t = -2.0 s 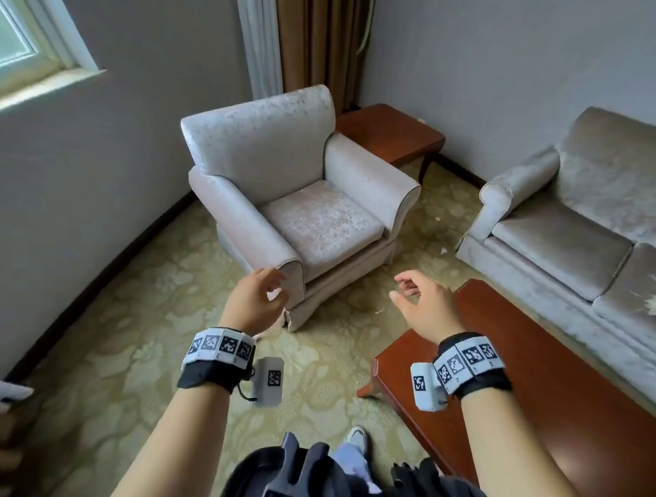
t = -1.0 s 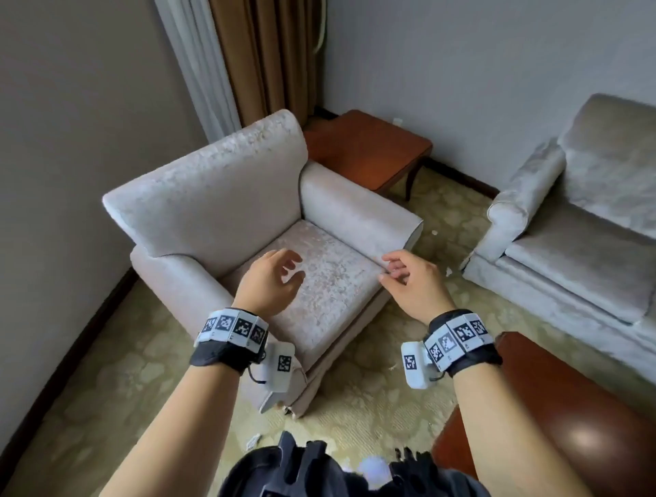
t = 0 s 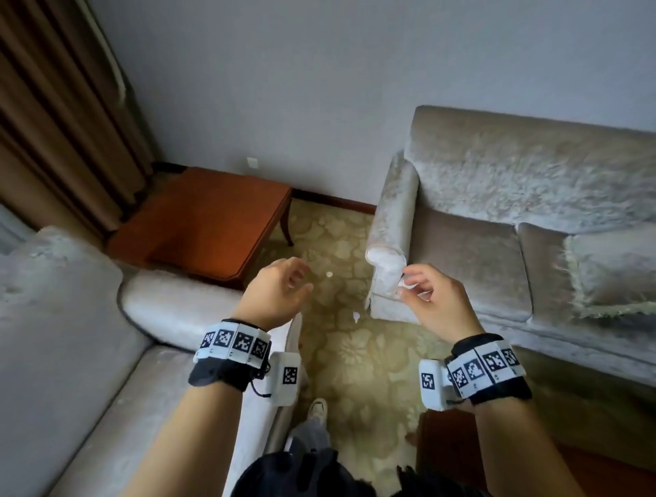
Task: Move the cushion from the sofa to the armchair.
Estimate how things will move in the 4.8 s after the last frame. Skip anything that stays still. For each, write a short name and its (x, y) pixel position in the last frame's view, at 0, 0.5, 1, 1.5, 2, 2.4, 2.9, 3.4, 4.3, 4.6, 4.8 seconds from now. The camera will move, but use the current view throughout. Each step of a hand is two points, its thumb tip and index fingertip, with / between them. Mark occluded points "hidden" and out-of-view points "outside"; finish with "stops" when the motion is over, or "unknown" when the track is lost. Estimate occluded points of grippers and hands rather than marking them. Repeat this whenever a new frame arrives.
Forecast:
left hand: (311, 286)/(311, 274) (444, 197)/(449, 190) (516, 161)/(519, 156) (615, 167)/(618, 164) outside outside outside outside outside outside outside
right hand: (400, 291)/(401, 275) (522, 218)/(530, 209) (586, 189)/(593, 183) outside outside outside outside outside outside outside outside

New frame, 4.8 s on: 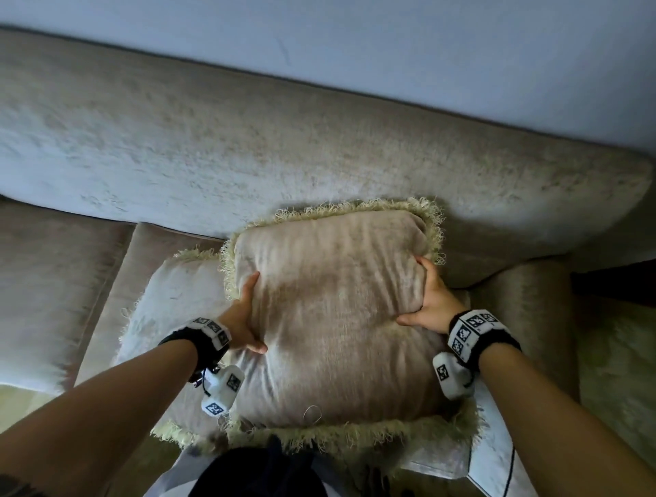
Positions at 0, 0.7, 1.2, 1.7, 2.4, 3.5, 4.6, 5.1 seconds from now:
beige fringed cushion: (336, 318) outside outside outside outside hidden outside outside
left hand: (267, 352)/(255, 268) outside outside outside unknown
right hand: (396, 321)/(417, 254) (50, 289)/(59, 176) outside outside outside outside outside outside

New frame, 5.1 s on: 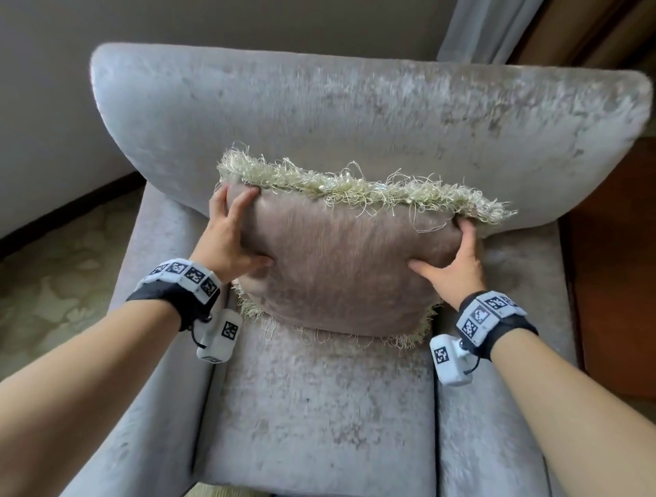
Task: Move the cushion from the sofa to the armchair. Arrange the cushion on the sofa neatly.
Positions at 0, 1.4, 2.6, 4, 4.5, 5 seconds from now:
beige fringed cushion: (348, 256) (334, 264) hidden hidden hidden hidden
left hand: (270, 264)/(255, 190) (241, 292)/(271, 228) unknown
right hand: (409, 260)/(457, 219) (393, 298)/(392, 248) unknown

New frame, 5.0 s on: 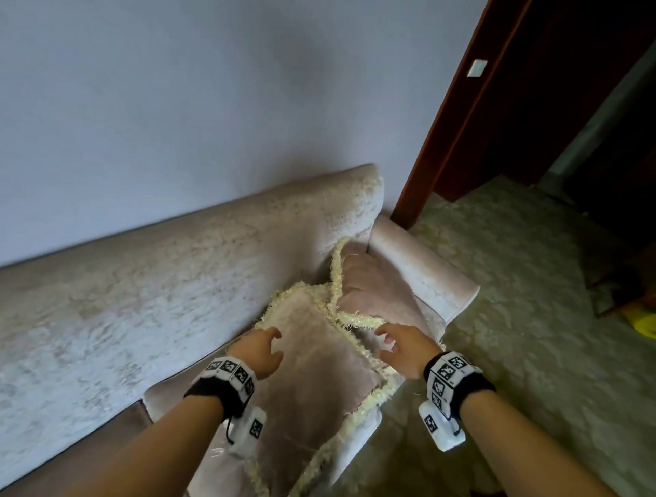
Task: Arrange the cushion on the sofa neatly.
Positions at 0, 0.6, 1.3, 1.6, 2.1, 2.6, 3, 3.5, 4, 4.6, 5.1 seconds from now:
beige fringed cushion: (313, 387) (313, 387) (296, 381) (298, 379) (258, 356) (151, 323) (19, 399) outside outside outside outside
left hand: (284, 351)/(281, 336) (261, 368)/(248, 357) (265, 393)/(226, 375) (269, 380)/(225, 378) (224, 362)/(167, 341) (99, 369)/(0, 314) outside outside outside outside outside
right hand: (381, 352)/(376, 339) (323, 326)/(320, 314) (312, 344)/(316, 316) (310, 341)/(316, 315) (286, 324)/(291, 292) (214, 295)/(222, 256) (125, 332)/(123, 290) (12, 371)/(22, 316) (36, 400)/(56, 364) (74, 424)/(96, 385) (29, 417)/(35, 388)

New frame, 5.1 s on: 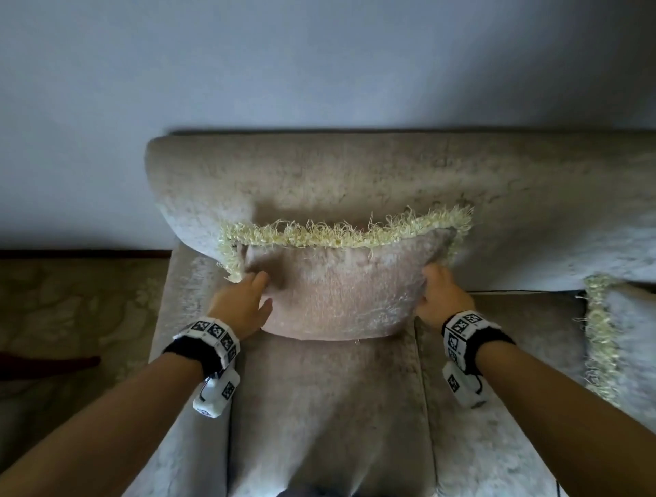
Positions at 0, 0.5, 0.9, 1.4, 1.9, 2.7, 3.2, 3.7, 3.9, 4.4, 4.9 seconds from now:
left hand: (272, 300)/(267, 282) (303, 301)/(310, 263) (329, 305)/(340, 275) (564, 409)/(575, 374) outside outside outside outside outside outside outside
right hand: (418, 302)/(422, 275) (393, 319)/(377, 271) (439, 322)/(433, 304) outside outside outside outside outside outside outside outside

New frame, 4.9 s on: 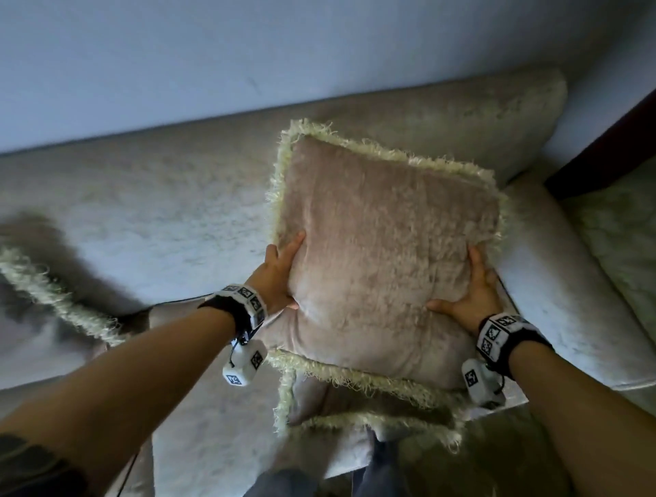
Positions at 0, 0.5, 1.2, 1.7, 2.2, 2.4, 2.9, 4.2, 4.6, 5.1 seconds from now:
beige fringed cushion: (381, 261) (189, 227) (196, 251) (192, 259) (187, 259) (189, 258) (202, 258) (245, 255) stops
beige fringed cushion: (359, 408) (359, 408) (359, 408) (359, 408) (359, 408) (359, 408) (359, 408) (359, 408) (376, 331) (375, 331)
left hand: (304, 306)/(303, 229) (133, 313)/(86, 234) (154, 332)/(137, 314) (138, 345)/(122, 316) (162, 326)/(129, 294) (165, 327)/(135, 296) (179, 319)/(149, 291) (346, 331)/(323, 300) (342, 346)/(322, 291) (345, 342)/(318, 291)
right hand: (426, 305)/(472, 241) (263, 258)/(279, 178) (256, 290)/(250, 246) (269, 294)/(274, 258) (241, 270)/(271, 234) (259, 261)/(279, 242) (267, 259)/(293, 241) (414, 327)/(423, 301) (410, 343)/(426, 297) (408, 338)/(431, 302)

